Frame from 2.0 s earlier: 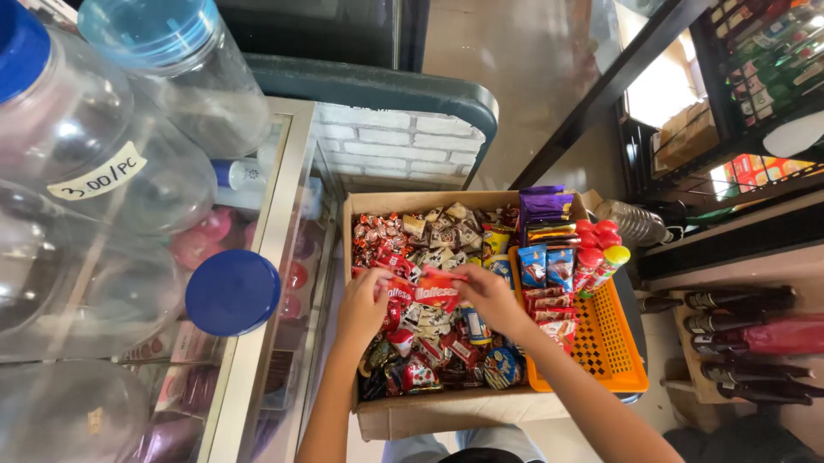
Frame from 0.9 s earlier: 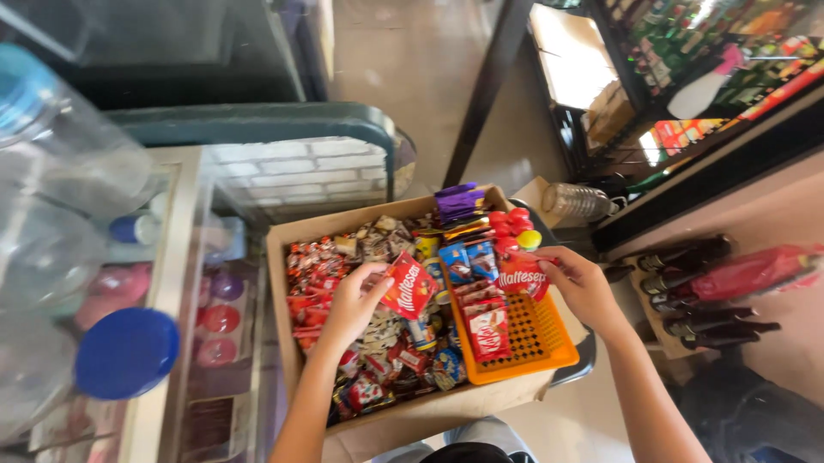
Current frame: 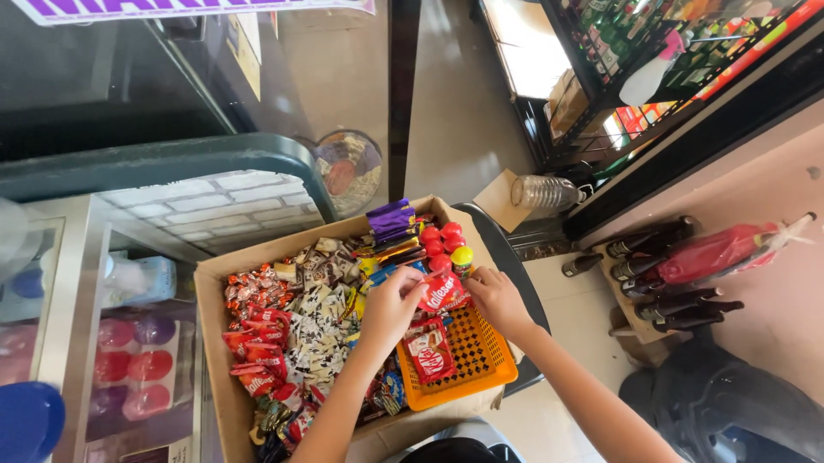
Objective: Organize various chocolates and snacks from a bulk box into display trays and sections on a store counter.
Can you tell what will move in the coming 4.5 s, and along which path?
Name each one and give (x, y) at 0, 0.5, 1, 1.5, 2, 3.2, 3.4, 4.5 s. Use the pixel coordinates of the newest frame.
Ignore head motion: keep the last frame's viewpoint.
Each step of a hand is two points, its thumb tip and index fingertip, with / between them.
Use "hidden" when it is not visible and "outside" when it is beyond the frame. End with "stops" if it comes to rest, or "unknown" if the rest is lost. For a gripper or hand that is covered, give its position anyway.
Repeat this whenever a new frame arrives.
red Maltesers packet: (442, 293) (467, 304) (460, 305) (457, 297) (451, 308) (451, 308) (451, 308) hidden
red Maltesers packet: hidden hidden hidden hidden hidden (301, 304) (313, 307) (466, 304)
red Maltesers packet: hidden hidden hidden hidden hidden (274, 333) (273, 337) (437, 328)
left hand: (427, 286)/(422, 280) (460, 297)/(456, 291) (452, 310)/(446, 285) (447, 306)/(439, 290) (320, 354)/(313, 344) (275, 328)/(277, 310) (270, 321)/(275, 313) (424, 316)/(419, 308)
right hand: (471, 295)/(466, 286) (489, 305)/(475, 280) (472, 302)/(469, 294) (463, 335)/(456, 317) (361, 343)/(356, 336) (321, 304)/(325, 298) (333, 310)/(333, 296) (487, 307)/(482, 295)

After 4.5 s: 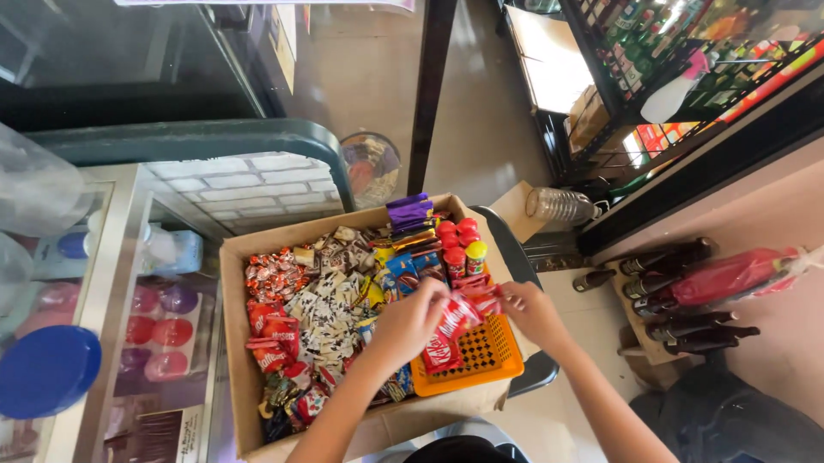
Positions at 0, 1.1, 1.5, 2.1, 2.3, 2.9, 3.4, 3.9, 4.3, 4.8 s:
red Maltesers packet: (457, 315) (482, 317) (481, 316) (473, 308) (472, 310) (468, 320) stops
red Maltesers packet: hidden hidden hidden hidden hidden hidden (258, 331) (279, 326) (307, 321) (395, 297)
red Maltesers packet: hidden hidden hidden hidden hidden hidden hidden (286, 353) (288, 332) (329, 301)
left hand: (444, 302)/(440, 295) (476, 307)/(481, 294) (481, 299)/(481, 281) (461, 292)/(463, 279) (460, 290)/(461, 284) (428, 308)/(429, 299) (273, 376)/(272, 361) (252, 324)/(251, 309) (273, 307)/(272, 303) (320, 311)/(314, 298)
right hand: (503, 303)/(499, 291) (497, 305)/(489, 296) (478, 356)/(476, 348) (472, 338)/(469, 330) (471, 337)/(469, 330) (470, 342)/(472, 335) (329, 331)/(328, 330) (305, 325)/(307, 321) (340, 312)/(341, 311) (435, 286)/(428, 279)

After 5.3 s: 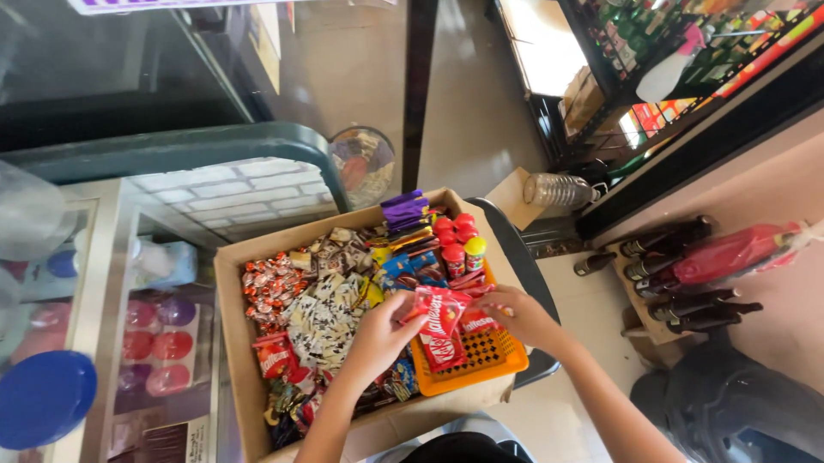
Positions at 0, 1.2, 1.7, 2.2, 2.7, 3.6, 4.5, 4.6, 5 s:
red Maltesers packet: (439, 313) (477, 336) (475, 332) (482, 325) (488, 336) (488, 336) hidden hidden hidden
red Maltesers packet: hidden hidden hidden hidden (278, 349) (368, 337) (496, 328) (497, 327) hidden
red Maltesers packet: (276, 356) (276, 356) (276, 356) (276, 356) (273, 377) (330, 347) (497, 346) (497, 345) (490, 338)
left hand: (426, 318)/(421, 305) (471, 325)/(475, 306) (472, 332)/(472, 307) (404, 346)/(402, 327) (254, 399)/(246, 384) (308, 348)/(305, 336) (487, 341)/(481, 335) stops
right hand: (489, 310)/(480, 303) (478, 360)/(480, 350) (475, 358)/(473, 345) (435, 360)/(432, 346) (288, 353)/(282, 330) (369, 331)/(373, 326) (499, 324)/(489, 317) (499, 323)/(488, 316) (497, 366)/(498, 364)

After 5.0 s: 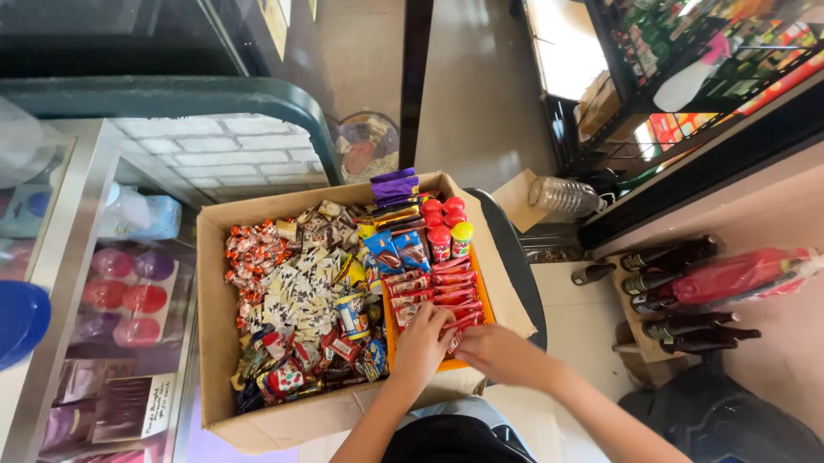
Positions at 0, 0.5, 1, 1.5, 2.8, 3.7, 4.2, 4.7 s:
small red and white candy pouch: (286, 378) (286, 378) (286, 378) hidden (364, 349) (418, 346) (423, 342) (431, 354)
small red and white candy pouch: hidden hidden hidden hidden (425, 344) (439, 349) (457, 342) (466, 345)
left hand: (453, 329)/(448, 323) (450, 328)/(445, 318) (437, 344)/(434, 320) (310, 356)/(307, 340) (363, 353)/(363, 346) (427, 354)/(425, 338) (428, 353)/(414, 334) (417, 359)/(426, 349)
right hand: (461, 359)/(463, 358) (456, 358)/(455, 352) (451, 355)/(451, 351) (371, 364)/(375, 356) (424, 357)/(431, 349) (427, 365)/(432, 329) (456, 354)/(455, 328) (465, 353)/(464, 332)

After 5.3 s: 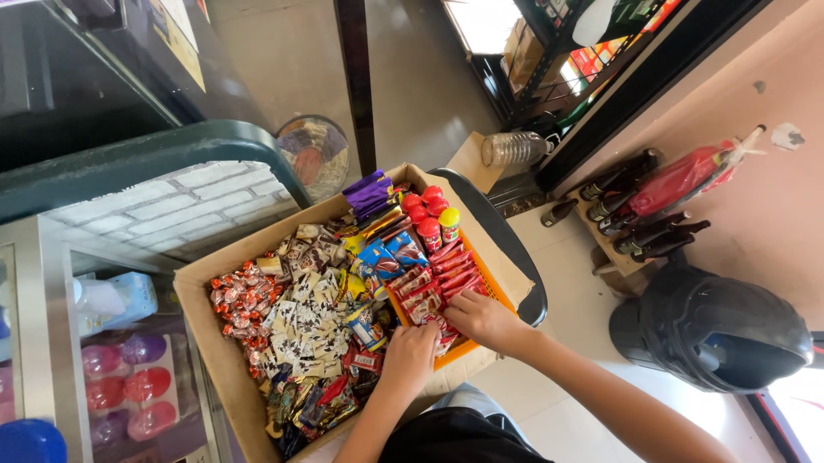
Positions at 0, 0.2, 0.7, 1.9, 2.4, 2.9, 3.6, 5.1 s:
small red and white candy pouch: hidden hidden hidden hidden hidden hidden (341, 395) (484, 310)
left hand: (437, 338)/(434, 339) (438, 337)/(432, 339) (436, 338)/(433, 339) (444, 343)/(439, 338) (434, 347)/(430, 336) (402, 356)/(399, 340) (339, 390)/(334, 390) (415, 322)/(395, 308)
right hand: (455, 325)/(449, 314) (455, 339)/(445, 323) (470, 327)/(460, 316) (474, 330)/(465, 337) (471, 339)/(458, 320) (444, 338)/(438, 320) (350, 387)/(344, 382) (498, 298)/(492, 282)

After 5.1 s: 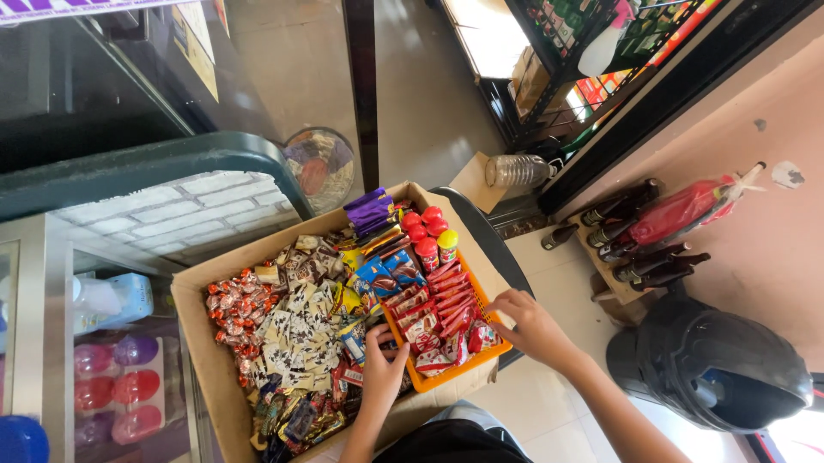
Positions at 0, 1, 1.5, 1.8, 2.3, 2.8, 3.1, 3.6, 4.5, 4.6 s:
left hand: (408, 344)/(390, 329) (369, 238)/(364, 224) (344, 251)/(350, 236) (333, 239)/(358, 228) (350, 220)/(366, 217) (350, 278)/(357, 266) (373, 304)/(369, 299) (391, 308)/(362, 300) (419, 344)/(412, 330) (428, 342)/(423, 334)
right hand: (492, 327)/(487, 311) (479, 302)/(480, 297) (476, 301)/(477, 295) (418, 297)/(433, 268) (415, 284)/(427, 275) (480, 278)/(469, 276) (470, 287)/(467, 282) (457, 293)/(454, 282) (472, 308)/(466, 293) (463, 320)/(455, 309)

